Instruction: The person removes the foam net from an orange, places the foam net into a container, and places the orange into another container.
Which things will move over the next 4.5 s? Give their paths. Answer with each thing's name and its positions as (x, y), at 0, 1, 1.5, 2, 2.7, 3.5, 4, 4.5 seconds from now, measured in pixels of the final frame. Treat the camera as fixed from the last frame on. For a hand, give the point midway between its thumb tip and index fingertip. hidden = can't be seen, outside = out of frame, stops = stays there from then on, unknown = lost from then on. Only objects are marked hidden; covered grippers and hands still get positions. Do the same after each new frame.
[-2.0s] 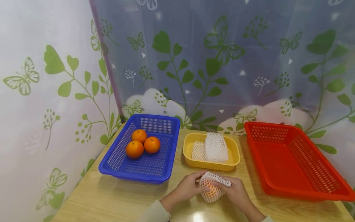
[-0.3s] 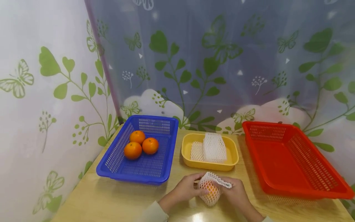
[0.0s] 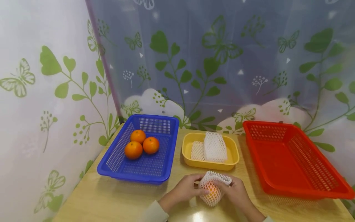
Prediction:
white foam net: (214, 187) (215, 186) (214, 186) (214, 185) (213, 186) (211, 181) (212, 180) (214, 179)

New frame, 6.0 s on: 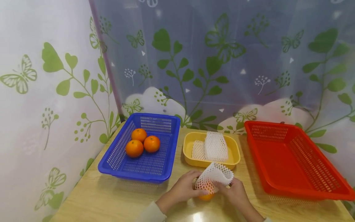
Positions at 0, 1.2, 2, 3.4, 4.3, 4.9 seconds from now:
white foam net: (214, 177) (222, 168) (219, 145) stops
left hand: (206, 179) (212, 179) (212, 185) (210, 186) stops
right hand: (213, 176) (219, 170) (221, 145) (206, 145) stops

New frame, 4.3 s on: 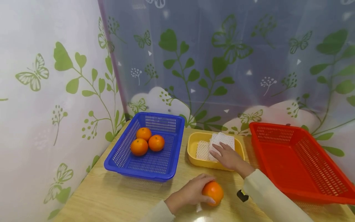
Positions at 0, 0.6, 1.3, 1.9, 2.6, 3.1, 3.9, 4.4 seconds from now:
orange: (212, 194) (210, 194) (190, 167) (164, 150) (151, 145) (150, 146) (152, 157) hidden
left hand: (214, 186) (212, 186) (192, 161) (168, 145) (156, 140) (156, 142) (158, 150) unknown
right hand: (210, 147) (209, 147) (199, 147) (178, 154) unknown

